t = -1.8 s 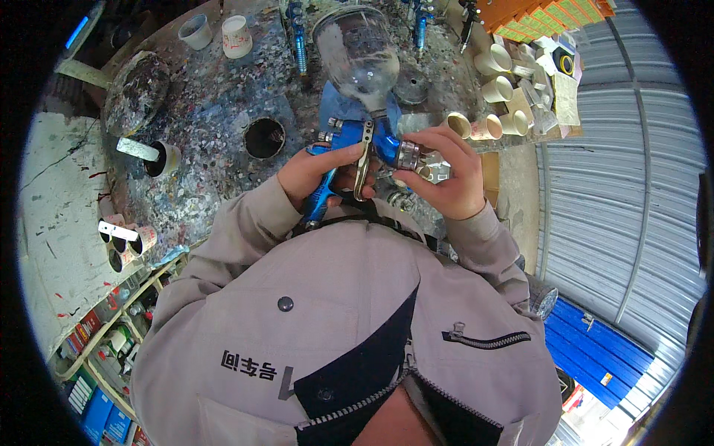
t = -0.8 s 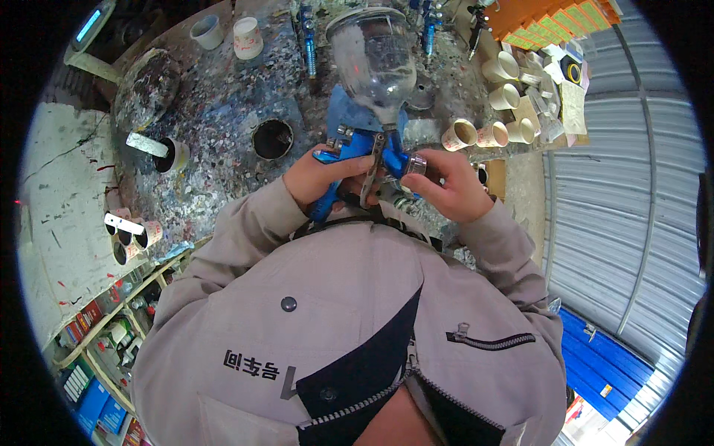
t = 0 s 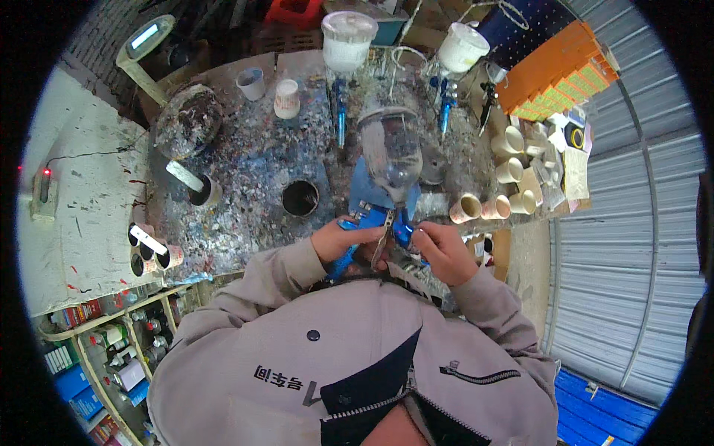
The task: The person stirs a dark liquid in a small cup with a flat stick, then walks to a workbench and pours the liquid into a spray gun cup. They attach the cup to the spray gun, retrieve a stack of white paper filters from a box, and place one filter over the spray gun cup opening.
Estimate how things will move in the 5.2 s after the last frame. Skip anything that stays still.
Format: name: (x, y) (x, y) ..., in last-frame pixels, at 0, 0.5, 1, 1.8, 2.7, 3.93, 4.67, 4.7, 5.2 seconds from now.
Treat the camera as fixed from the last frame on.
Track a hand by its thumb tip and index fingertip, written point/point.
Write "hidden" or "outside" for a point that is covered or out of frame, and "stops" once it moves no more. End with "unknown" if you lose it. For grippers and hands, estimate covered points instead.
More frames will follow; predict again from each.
blue spray gun with translucent cup: (392, 205) (393, 208) (393, 206) (390, 204) (393, 213) (375, 183) (390, 185) stops
left hand: (380, 228)/(389, 235) (379, 230)/(388, 244) (376, 228)/(385, 245) (375, 227)/(382, 241) (381, 244)/(385, 251) (353, 200)/(369, 223) (351, 197)/(401, 232) stops
right hand: (409, 241)/(417, 244) (410, 234)/(418, 249) (404, 259)/(421, 236) (402, 246)/(420, 241) (401, 242)/(406, 251) (402, 238)/(419, 228) (381, 248)/(384, 230) stops

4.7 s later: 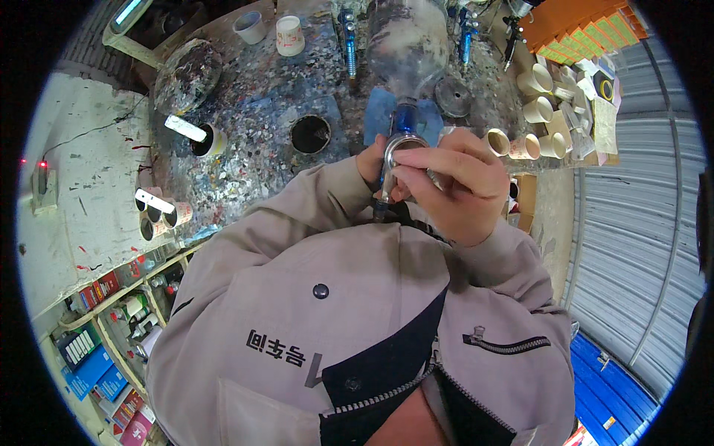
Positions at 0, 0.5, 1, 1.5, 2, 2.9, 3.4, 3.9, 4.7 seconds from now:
left hand: (363, 127)/(421, 165) (366, 126)/(425, 165) (372, 123)/(432, 160) (360, 132)/(431, 153) (374, 138)/(426, 164) (372, 126)/(432, 160) (372, 127)/(430, 157) (363, 137)/(405, 168) (363, 127)/(410, 150)
right hand: (397, 176)/(399, 154) (396, 177)/(404, 156) (398, 189)/(412, 120) (394, 185)/(409, 123) (418, 179)/(405, 165) (385, 189)/(414, 127) (369, 162)/(387, 150) (426, 153)/(457, 76) (420, 160)/(414, 73)

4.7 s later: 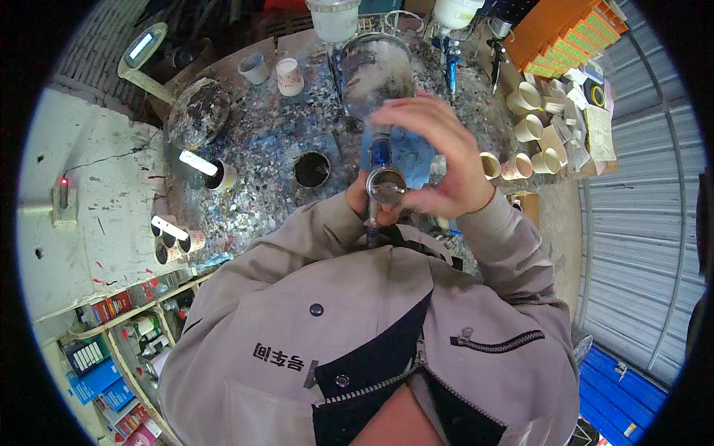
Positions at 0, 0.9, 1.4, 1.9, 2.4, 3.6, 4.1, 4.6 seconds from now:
blue spray gun with translucent cup: (380, 139) (477, 132) (487, 113) (389, 38) (410, 39) (410, 39) hidden hidden
left hand: (356, 162)/(402, 180) (435, 147)/(447, 173) (462, 131)/(450, 128) (396, 60)/(380, 58) (393, 117)/(382, 107) (397, 246)/(376, 227) (440, 357)/(449, 339) (410, 436)/(421, 428)
right hand: (397, 189)/(385, 113) (479, 223)/(501, 196) (480, 257)/(486, 246) (500, 253)/(507, 241) (539, 167)/(536, 173) (447, 258)/(455, 268) (380, 371)/(372, 372) (317, 382)/(311, 378)

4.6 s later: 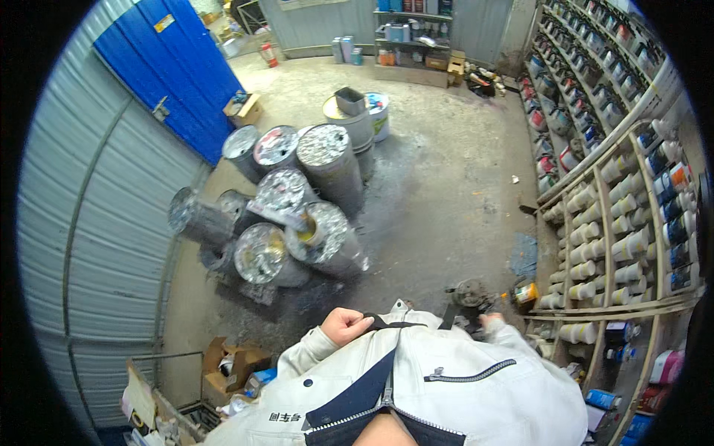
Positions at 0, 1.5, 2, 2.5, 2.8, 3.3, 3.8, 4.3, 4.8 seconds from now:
left hand: (371, 322)/(351, 334) (416, 49)/(416, 52) outside outside outside outside outside outside outside
right hand: (476, 315)/(480, 318) (470, 91)/(469, 93) (469, 79)/(472, 84) (482, 21)/(481, 22) outside outside outside outside outside

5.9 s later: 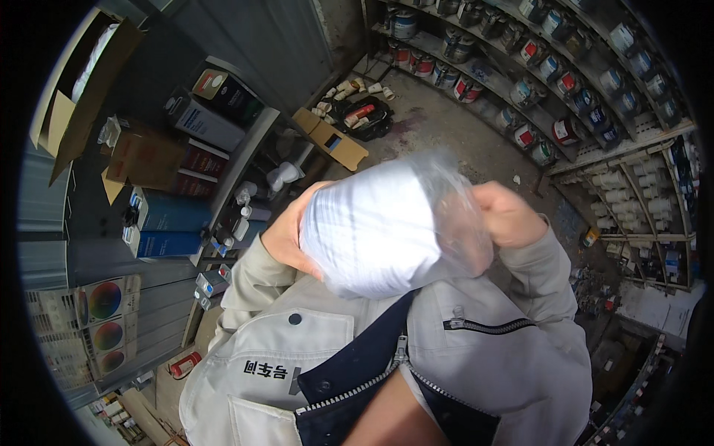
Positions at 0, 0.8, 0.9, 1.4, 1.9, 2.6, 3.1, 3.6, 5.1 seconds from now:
plastic bag of white paper filters: (385, 226) (347, 227) (343, 227) (305, 252) hidden (80, 58) (86, 56) hidden hidden
thick stack of white paper filters: hidden hidden hidden (421, 177) (422, 120) (400, 122) (375, 127) (345, 114) (517, 253)
left hand: (331, 284)/(351, 185) (340, 242)/(340, 189) (339, 248)/(338, 185) (290, 280)/(294, 231) unknown
right hand: (461, 216)/(436, 217) (378, 224)/(352, 207) (372, 225)/(350, 204) (453, 193)/(415, 146) (452, 134)/(424, 98) (422, 129)/(407, 101) (392, 134)/(384, 103) (359, 119)/(350, 94) (520, 271)/(504, 261)

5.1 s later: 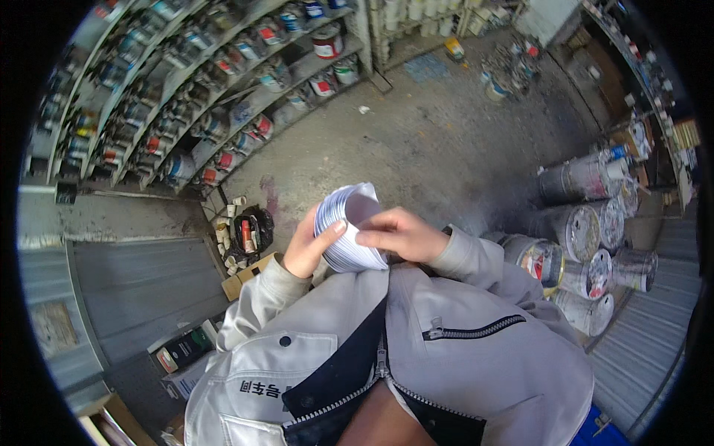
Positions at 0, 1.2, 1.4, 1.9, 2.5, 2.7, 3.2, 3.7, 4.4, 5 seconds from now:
thick stack of white paper filters: (350, 229) (580, 62) (613, 70) (619, 72) (632, 64) (639, 67) (654, 66) hidden hidden hidden
left hand: (342, 226)/(343, 200) (561, 60)/(561, 76) (595, 66)/(593, 82) (602, 63)/(602, 80) (621, 65)/(620, 78) (626, 65)/(626, 77) (632, 53)/(634, 63) (627, 40)/(628, 46) (643, 53)/(642, 59) (642, 49)/(642, 56)
right hand: (360, 243)/(352, 245) (581, 88)/(584, 88) (605, 90)/(608, 87) (609, 84)/(610, 86) (632, 75)/(631, 75) (638, 77)/(637, 77) (647, 72)/(649, 70) unknown

